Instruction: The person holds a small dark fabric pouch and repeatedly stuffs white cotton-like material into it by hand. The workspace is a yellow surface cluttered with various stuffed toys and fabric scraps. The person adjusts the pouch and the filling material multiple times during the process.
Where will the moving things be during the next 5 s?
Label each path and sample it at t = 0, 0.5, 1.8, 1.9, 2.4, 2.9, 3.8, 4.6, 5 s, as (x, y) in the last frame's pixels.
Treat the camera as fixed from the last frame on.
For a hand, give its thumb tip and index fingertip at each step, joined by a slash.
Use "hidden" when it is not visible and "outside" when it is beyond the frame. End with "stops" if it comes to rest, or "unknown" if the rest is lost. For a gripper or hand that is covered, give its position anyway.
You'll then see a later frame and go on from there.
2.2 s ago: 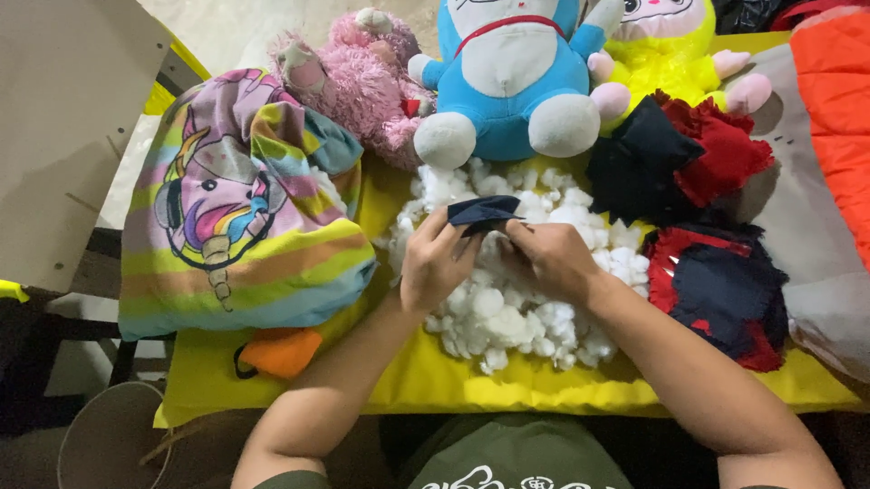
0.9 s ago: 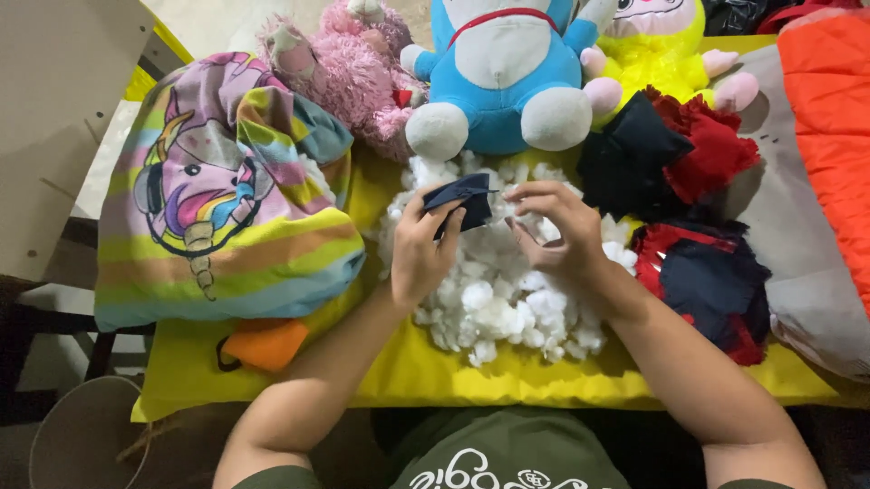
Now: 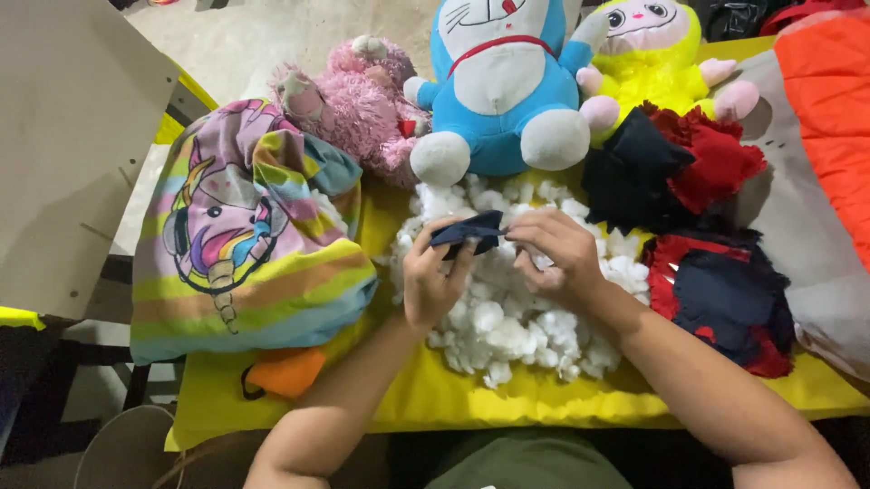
small dark navy fabric pouch: (469, 232) (492, 248) (553, 234) (563, 228) (619, 208) (643, 198) (719, 183) (687, 194) (684, 189)
left hand: (470, 236)/(471, 233) (484, 257)/(485, 258) (530, 270)/(529, 270) (555, 260)/(552, 260) (594, 201)/(602, 198) (648, 220)/(630, 196) (644, 215)/(655, 209) (567, 239)/(569, 217) (495, 347)/(505, 319)
right hand: (515, 242)/(504, 242) (495, 259)/(498, 232) (549, 247)/(546, 189) (558, 248)/(551, 186) (603, 241)/(633, 134) (641, 224)/(635, 191) (768, 157)/(728, 169) (728, 180)/(697, 176) (727, 175)/(706, 167)

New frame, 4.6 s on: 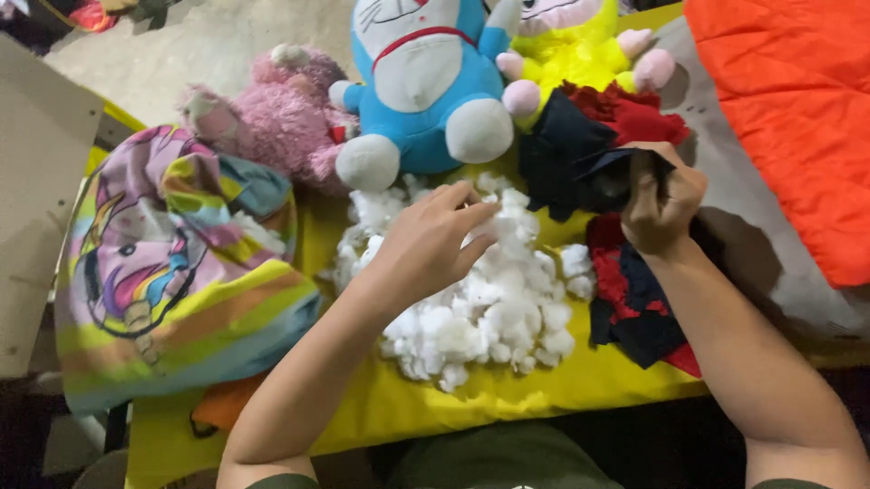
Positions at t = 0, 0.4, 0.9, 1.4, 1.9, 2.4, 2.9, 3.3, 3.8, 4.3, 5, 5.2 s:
small dark navy fabric pouch: (612, 177) (609, 172) (491, 234) (470, 245) (455, 287) (461, 272) (454, 274) (498, 229) (472, 245) (454, 267) stops
left hand: (495, 238)/(495, 215) (435, 359)/(445, 327) (416, 235)/(408, 228) (420, 249)/(427, 235) (406, 252)/(416, 232) (432, 255)/(420, 225) (429, 257)/(430, 254) (431, 259)/(430, 252) (444, 294)/(450, 292) (425, 265)/(434, 264) (438, 264)/(442, 268) (444, 274)/(447, 272)
right hand: (646, 158)/(620, 157) (645, 153)/(628, 147) (498, 231)/(478, 176) (478, 233)/(453, 212) (457, 287)/(433, 243) (463, 267)/(451, 248) (452, 270)/(434, 243) (508, 203)/(502, 190) (478, 229)/(467, 218) (460, 238)/(441, 236) (452, 275)/(442, 243) (465, 262)/(450, 238)

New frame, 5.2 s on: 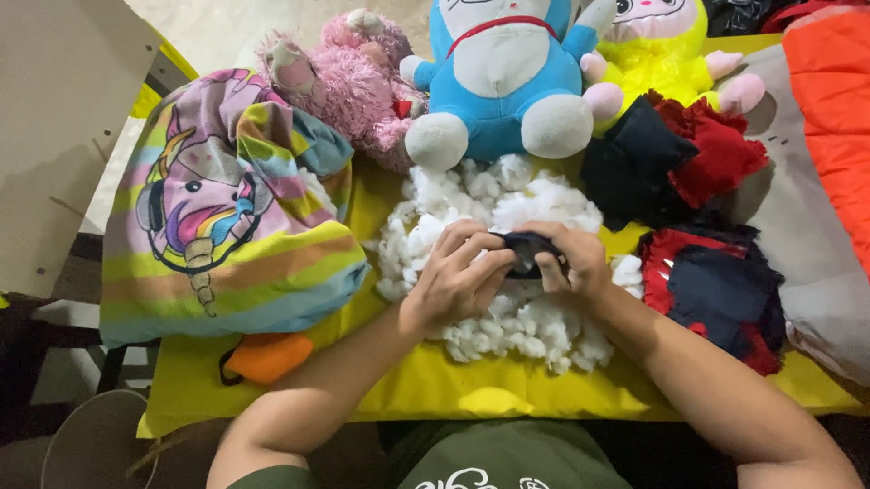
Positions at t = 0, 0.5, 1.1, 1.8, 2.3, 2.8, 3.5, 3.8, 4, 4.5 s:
small dark navy fabric pouch: (526, 254) (519, 246) (527, 247) (523, 246) (520, 242) (513, 238) (504, 244) (498, 239) (506, 253) (522, 245)
left hand: (510, 258)/(514, 257) (523, 261)/(510, 242) (517, 256)/(511, 258) (511, 256)/(510, 253) (510, 261)/(504, 236) (491, 241)/(495, 234) (501, 250)/(476, 195) (498, 245)/(471, 213) (506, 258)/(487, 223) (508, 258)/(517, 243)
right hand: (533, 250)/(517, 225) (532, 243)/(520, 214) (522, 245)/(530, 210) (521, 244)/(524, 206) (520, 246)/(516, 204) (532, 218)/(517, 212) (536, 223)/(555, 218) (530, 224)/(533, 225) (521, 229)/(515, 224) (536, 219)/(528, 212)

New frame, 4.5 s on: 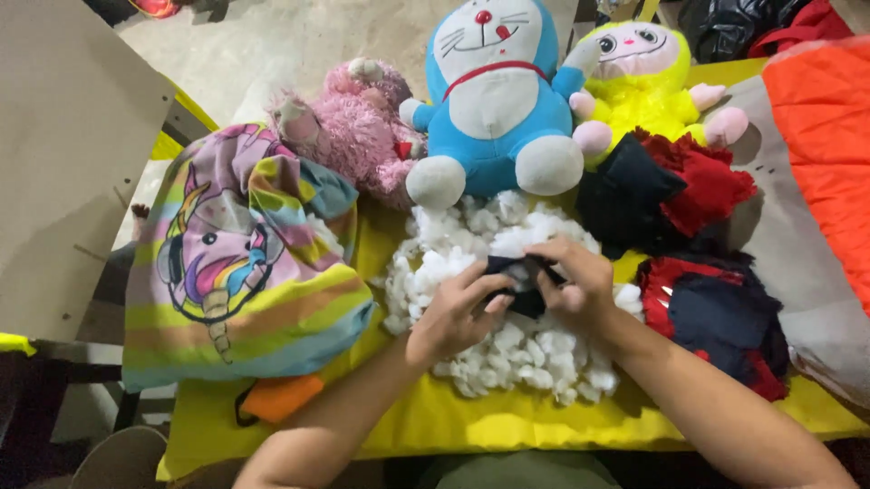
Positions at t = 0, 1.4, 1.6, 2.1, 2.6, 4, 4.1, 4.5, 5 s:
small dark navy fabric pouch: (521, 283) (514, 286) (514, 286) (507, 288) (506, 285) (503, 284) (504, 278) (497, 274) (504, 281)
left hand: (508, 295)/(516, 282) (522, 298)/(516, 280) (525, 299)/(517, 284) (520, 302)/(514, 284) (517, 296)/(512, 282) (515, 291)/(506, 282) (516, 285)/(507, 275) (507, 277)/(500, 267) (511, 287)/(508, 275)
right hand: (533, 256)/(525, 251) (526, 266)/(523, 260) (521, 262)/(517, 256) (529, 276)/(539, 258) (551, 414)/(578, 374) (574, 378)/(569, 375) (575, 356)/(575, 352) (546, 409)/(546, 377) (539, 385)/(546, 384)

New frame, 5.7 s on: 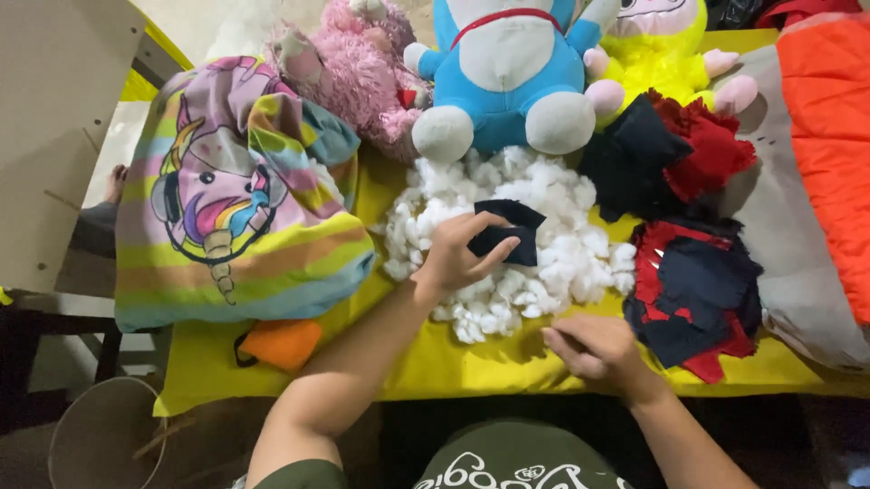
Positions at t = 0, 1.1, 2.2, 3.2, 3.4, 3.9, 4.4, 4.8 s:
small dark navy fabric pouch: (506, 232) (565, 228) (605, 269) (671, 384) (658, 404) (652, 408) (648, 333) (541, 290)
left hand: (517, 239)/(511, 227) (577, 241)/(563, 223) (615, 282)/(603, 262) (674, 402)/(671, 383) (658, 420)/(653, 403) (654, 424)/(655, 408) (657, 352)/(654, 333) (537, 305)/(542, 289)
right hand: (543, 329)/(548, 331) (819, 330)/(783, 344) (739, 365)/(748, 370) outside (860, 381)/outside (851, 384)/(841, 374) outside (537, 301)/(539, 248)

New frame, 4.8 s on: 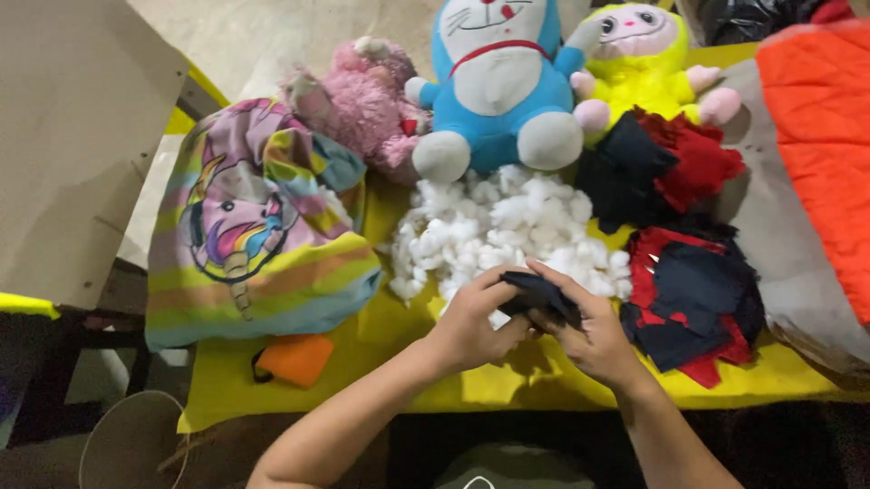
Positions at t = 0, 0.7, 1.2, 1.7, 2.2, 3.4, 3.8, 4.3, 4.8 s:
small dark navy fabric pouch: (538, 299) (405, 319) (409, 326) (412, 325) (411, 319) (485, 250) (549, 220) (545, 213) (553, 209)
left hand: (535, 313)/(538, 298) (179, 372)/(177, 374) (200, 368)/(210, 373) (194, 369)/(203, 371) (201, 374)/(208, 378) (263, 335)/(237, 329) (511, 209)/(511, 203) (501, 213)/(503, 213) (495, 214)/(498, 217)
right hand: (537, 310)/(535, 259) (394, 320)/(395, 306) (409, 334)/(393, 312) (414, 335)/(396, 312) (413, 325)/(401, 306) (482, 254)/(471, 230) (545, 211)/(547, 203) (541, 207)/(544, 200) (551, 201)/(553, 192)

